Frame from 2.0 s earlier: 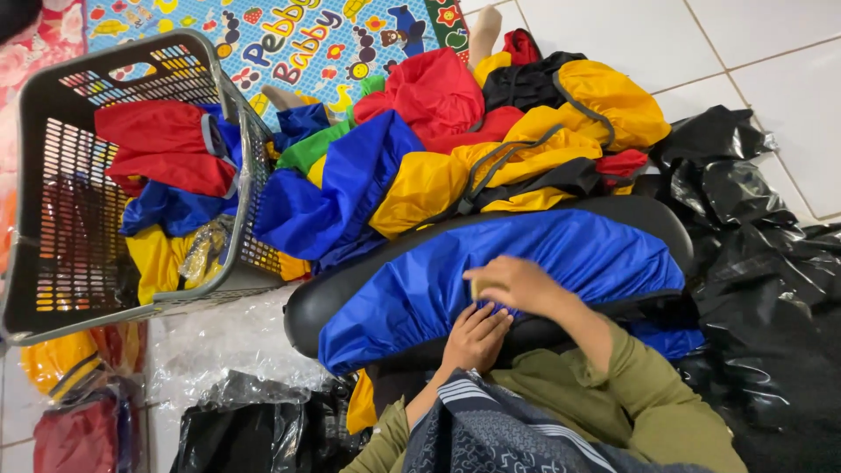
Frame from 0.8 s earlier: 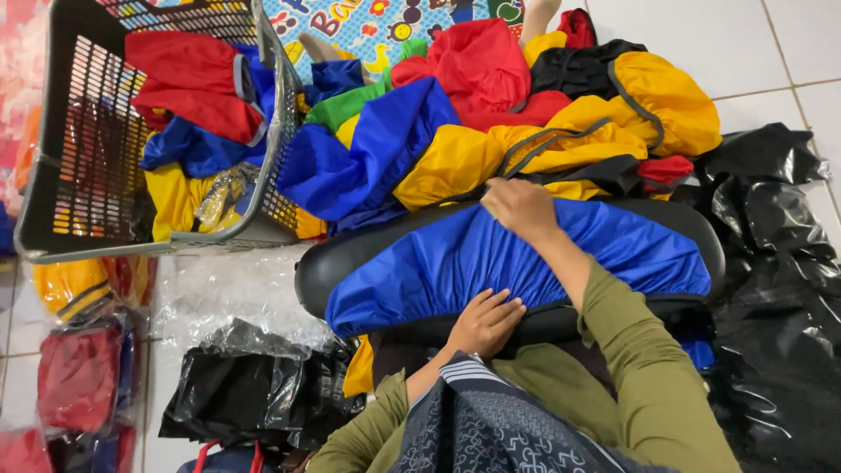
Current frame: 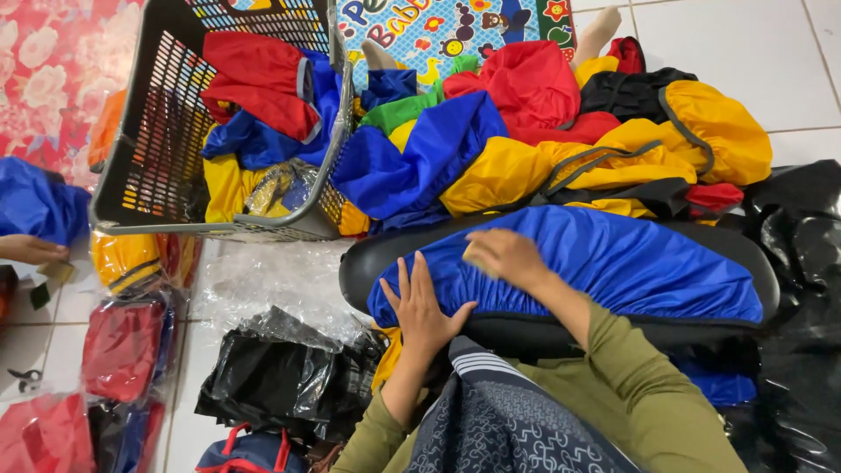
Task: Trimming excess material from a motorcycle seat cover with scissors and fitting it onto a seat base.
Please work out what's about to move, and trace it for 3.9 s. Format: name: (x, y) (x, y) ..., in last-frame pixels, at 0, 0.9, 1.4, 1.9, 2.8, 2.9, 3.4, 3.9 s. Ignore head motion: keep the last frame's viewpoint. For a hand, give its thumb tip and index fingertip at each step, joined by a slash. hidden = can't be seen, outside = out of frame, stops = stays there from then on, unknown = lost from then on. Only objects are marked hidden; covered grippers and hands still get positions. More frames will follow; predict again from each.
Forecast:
blue fabric seat cover: (568, 265) (565, 264) (572, 260) (577, 271) (562, 268) (566, 268) (559, 270) (514, 269)
small yellow sponge block: (476, 259) hidden hidden (517, 270) (831, 337) (784, 345) (761, 340) (574, 306)
left hand: (471, 304)/(424, 255) (474, 302)/(403, 287) (470, 305)/(404, 296) (476, 301)/(424, 275) (549, 322)/(564, 297) (566, 326)/(580, 296) (623, 353)/(643, 316) (587, 339)/(598, 326)
right hand: (472, 252)/(470, 237) (409, 287)/(402, 272) (387, 284)/(384, 270) (518, 255)/(521, 241) outside (817, 329)/(803, 328) (732, 310)/(747, 309) (549, 308)/(555, 287)

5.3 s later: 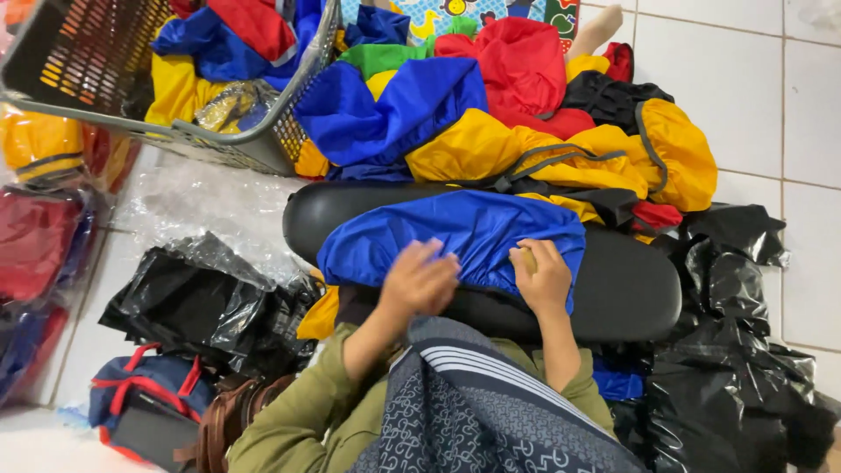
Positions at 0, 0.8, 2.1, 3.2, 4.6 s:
blue fabric seat cover: (453, 240) (489, 238) (510, 249) (492, 243) (466, 238)
small yellow sponge block: (526, 259) (516, 260) hidden (563, 312) (528, 227)
left hand: (455, 284)/(455, 270) (468, 267)/(472, 251) (492, 303)/(497, 281) (497, 306)/(517, 280) (467, 302)/(467, 280)
right hand: (513, 251)/(519, 246) (485, 269)/(511, 245) (423, 222)/(431, 222) (537, 299)/(574, 273) (521, 229)/(530, 216)

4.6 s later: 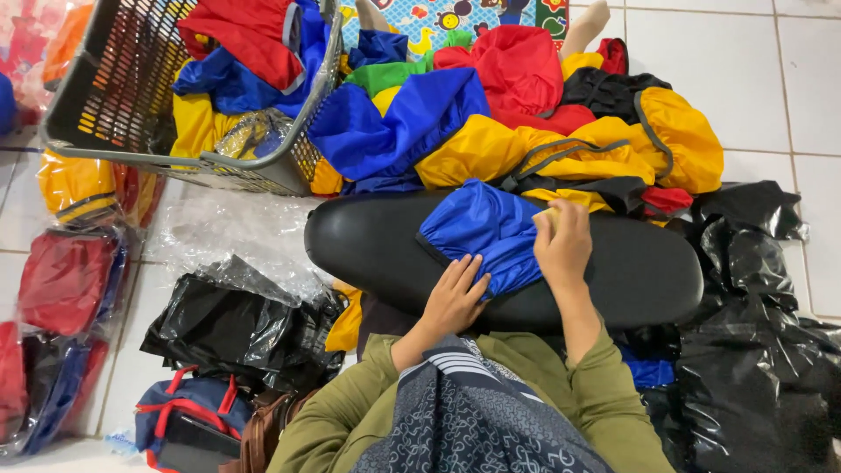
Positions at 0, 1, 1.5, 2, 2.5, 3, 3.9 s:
blue fabric seat cover: (486, 234) (482, 243) (502, 239) (506, 240) (490, 237) (486, 234) (520, 259)
small yellow sponge block: (545, 218) (577, 255) hidden hidden hidden (568, 251) hidden
left hand: (493, 296)/(491, 274) (422, 236)/(417, 225) (471, 262)/(458, 223) (460, 259)/(451, 231) (451, 249)/(449, 224) (449, 260)/(436, 258) (480, 305)/(501, 299)
right hand: (538, 221)/(546, 206) (575, 244)/(587, 240) (468, 242)/(467, 231) (445, 226)/(447, 218) (488, 245)/(491, 239) (568, 246)/(573, 241) (578, 225)/(581, 216)

